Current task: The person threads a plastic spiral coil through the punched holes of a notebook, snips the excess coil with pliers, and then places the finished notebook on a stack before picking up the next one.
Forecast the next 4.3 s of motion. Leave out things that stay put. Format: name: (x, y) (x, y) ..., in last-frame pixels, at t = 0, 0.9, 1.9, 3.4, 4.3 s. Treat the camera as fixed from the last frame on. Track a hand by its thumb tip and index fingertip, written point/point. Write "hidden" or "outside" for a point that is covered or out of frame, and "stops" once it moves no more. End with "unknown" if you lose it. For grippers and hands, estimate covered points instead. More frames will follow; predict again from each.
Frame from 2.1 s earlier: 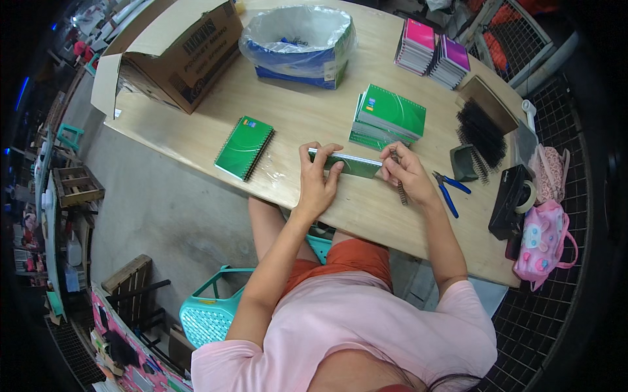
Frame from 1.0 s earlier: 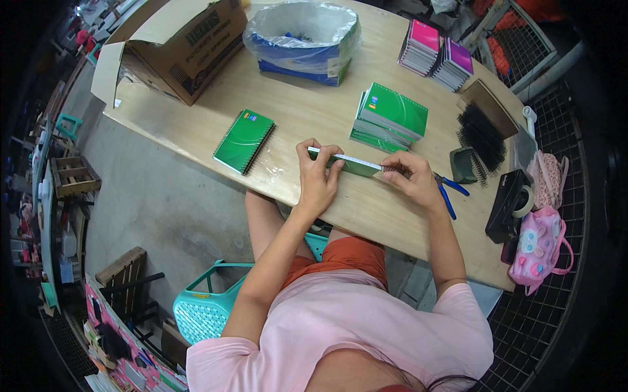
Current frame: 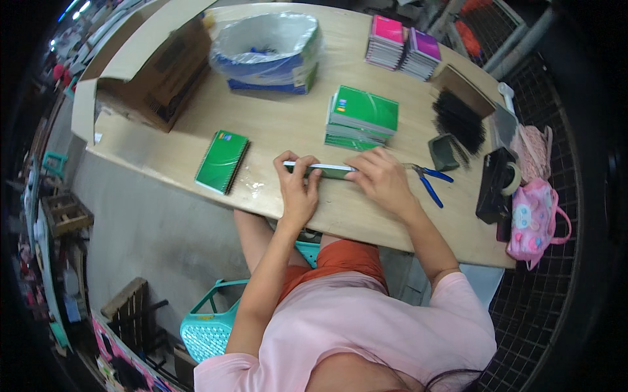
green pocket notebook: (320, 171) (318, 172) (336, 181) (345, 183) (344, 198)
black spiral coil: (383, 168) (377, 179) (378, 193) (351, 178) (351, 184)
dark green rubber pad: (444, 153) (437, 138) (359, 165) (329, 162) (335, 174)
left hand: (316, 170)/(313, 162) (320, 174)/(311, 166) (338, 186)/(325, 171) (321, 173)/(312, 159) (317, 182)/(317, 172)
right hand: (351, 174)/(355, 166) (426, 143)/(437, 132) (364, 173)/(355, 166) (338, 162)/(333, 157) (405, 173)/(408, 161)

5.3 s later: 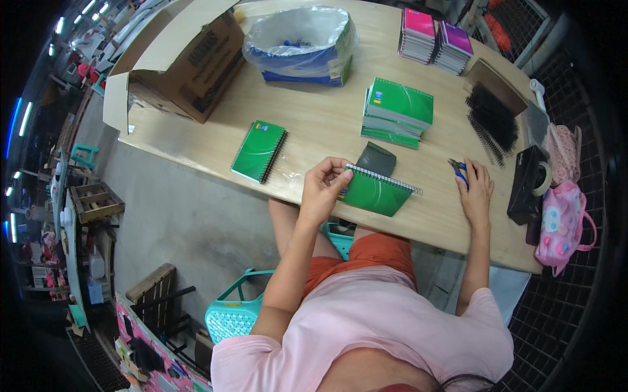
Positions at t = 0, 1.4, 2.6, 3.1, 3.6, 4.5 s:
green pocket notebook: (376, 192) (372, 199) (306, 151) (361, 205) (345, 216) (351, 208)
black spiral coil: (384, 178) (381, 184) (303, 130) (372, 203) (358, 211) (360, 200)
blue-handled pliers: (461, 173) (377, 172) (447, 167) (378, 198) (402, 174) (362, 166)
left hand: (351, 173)/(351, 166) (349, 176)/(349, 174) (263, 149)/(261, 144) (330, 208)/(315, 181) (339, 181)/(341, 166) (340, 188)/(338, 161)
right hand: (459, 178)/(469, 160) (384, 173)/(379, 157) (453, 159)/(441, 158) (363, 191)/(350, 182) (377, 175)/(389, 148) (364, 168)/(368, 149)

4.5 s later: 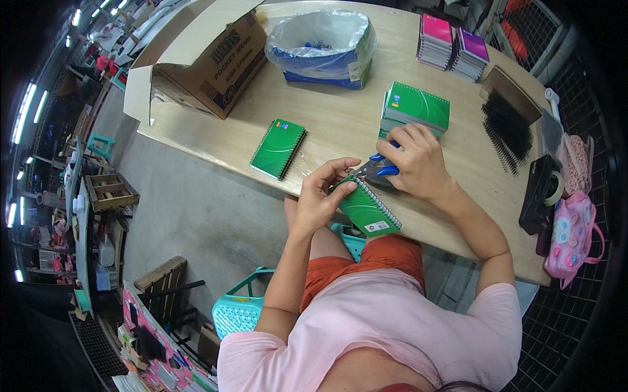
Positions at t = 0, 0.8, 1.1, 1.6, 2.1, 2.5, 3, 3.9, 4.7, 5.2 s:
green pocket notebook: (366, 208) (366, 207) (366, 209) (373, 193) (336, 46) (325, 151) (300, 167) (284, 146) (277, 147) (277, 147)
black spiral coil: (376, 200) (374, 196) (376, 198) (380, 180) (336, 23) (316, 79) (289, 165) (292, 154) stops
blue-handled pliers: (379, 166) (379, 164) (377, 163) (417, 148) (473, 175) (479, 184) stops
dark green rubber pad: (380, 176) (380, 176) (380, 176) (380, 176) (380, 176) (380, 176) (386, 170) (425, 175) (495, 151) (462, 137)
left hand: (357, 187)/(356, 161) (353, 181)/(348, 163) (354, 181)/(347, 163) (352, 169)/(344, 153) (307, 22)/(302, 15) (309, 100)/(317, 90) (284, 152)/(279, 135) (269, 130)/(271, 119) (367, 115)/(353, 94) (394, 92)/(385, 90)
right hand: (380, 169)/(385, 151) (382, 161)/(382, 140) (379, 163)/(379, 142) (402, 161)/(399, 139) (464, 180)/(476, 162) (402, 173)/(389, 147) (358, 179)/(374, 140) (415, 196)/(438, 152) (484, 159)/(511, 139) (454, 150)/(470, 118)

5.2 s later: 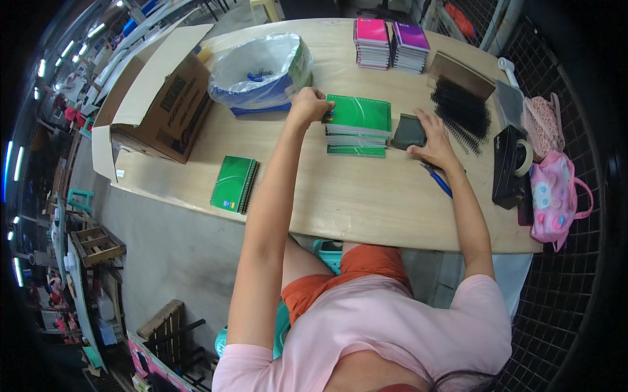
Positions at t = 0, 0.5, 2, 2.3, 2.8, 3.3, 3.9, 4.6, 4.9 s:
green pocket notebook: (357, 113) (334, 185) (339, 193) (338, 195) (339, 195) (339, 197) (342, 198) (346, 200) (341, 199)
black spiral coil: hidden hidden (388, 186) (396, 186) (386, 188) (397, 202) (385, 209) (372, 204) (364, 202)
dark green rubber pad: (409, 132) (408, 133) (408, 133) (408, 133) (408, 133) (411, 131) (370, 184) (352, 176) (349, 170)
left hand: (334, 105)/(325, 105) (295, 197)/(315, 170) (334, 191)/(327, 185) (332, 192)/(326, 186) (335, 192)/(328, 186) (358, 203)/(328, 188) (354, 205)/(327, 186) (355, 205)/(325, 183) (322, 192)/(307, 169)
right hand: (406, 147)/(416, 111) (453, 131)/(455, 125) (372, 195)/(372, 182) (369, 196)/(371, 183) (364, 195)/(367, 184) (409, 148)/(410, 124) (371, 182)/(364, 181) (353, 178)/(355, 174) (346, 169)/(345, 172)

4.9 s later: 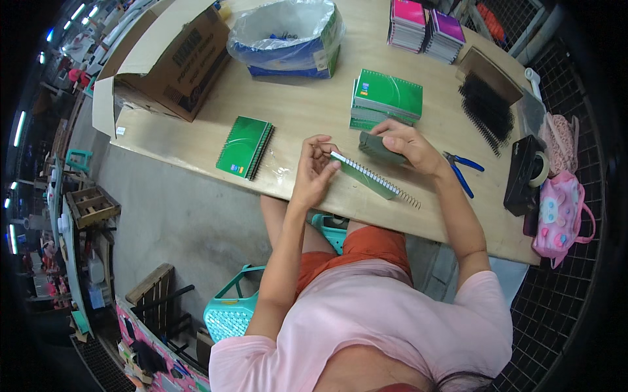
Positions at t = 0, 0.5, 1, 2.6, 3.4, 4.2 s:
green pocket notebook: (365, 176) (369, 181) (376, 189) (354, 204) (346, 179) (335, 197)
black spiral coil: (385, 183) (381, 183) (385, 178) (367, 192) (352, 163) (348, 187)
blue-handled pliers: (460, 170) (460, 170) (460, 170) (360, 162) (410, 140) (376, 166)
dark green rubber pad: (380, 148) (370, 157) (452, 131) (458, 136) stops
left hand: (344, 166)/(330, 140) (344, 165)/(331, 146) (352, 172)/(339, 136) (336, 179)/(317, 143) (322, 172)/(293, 144) (323, 179)/(323, 154)
right hand: (375, 146)/(371, 149) (369, 151)/(365, 155) (453, 127)/(462, 115) (371, 168)/(355, 152) (404, 154)/(401, 134) (358, 183)/(369, 156)

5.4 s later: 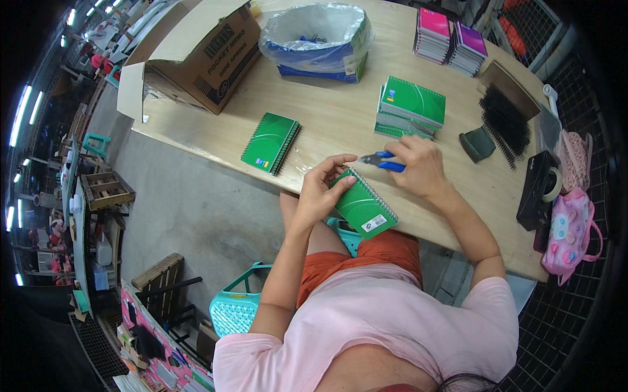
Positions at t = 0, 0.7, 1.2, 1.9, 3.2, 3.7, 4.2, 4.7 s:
green pocket notebook: (363, 204) (362, 206) (372, 198) (327, 26) (288, 169) (269, 138) stops
black spiral coil: (373, 192) (373, 192) (382, 186) (321, 8) (292, 193) (285, 144) stops
blue-handled pliers: (384, 161) (378, 162) (402, 160) (429, 161) (430, 171) stops
left hand: (354, 182)/(354, 157) (353, 177)/(349, 156) (360, 172)/(354, 149) (297, 20)/(296, 13) (261, 169)/(228, 157) (278, 162)/(251, 151) (281, 170)/(243, 143) (275, 154)/(241, 133)
right hand: (387, 167)/(388, 151) (384, 167)/(376, 143) (393, 171)/(389, 146) (432, 165)/(407, 158) (316, 179)/(313, 155) (281, 117)/(282, 114) (289, 131)/(287, 118) (313, 128)/(313, 118)

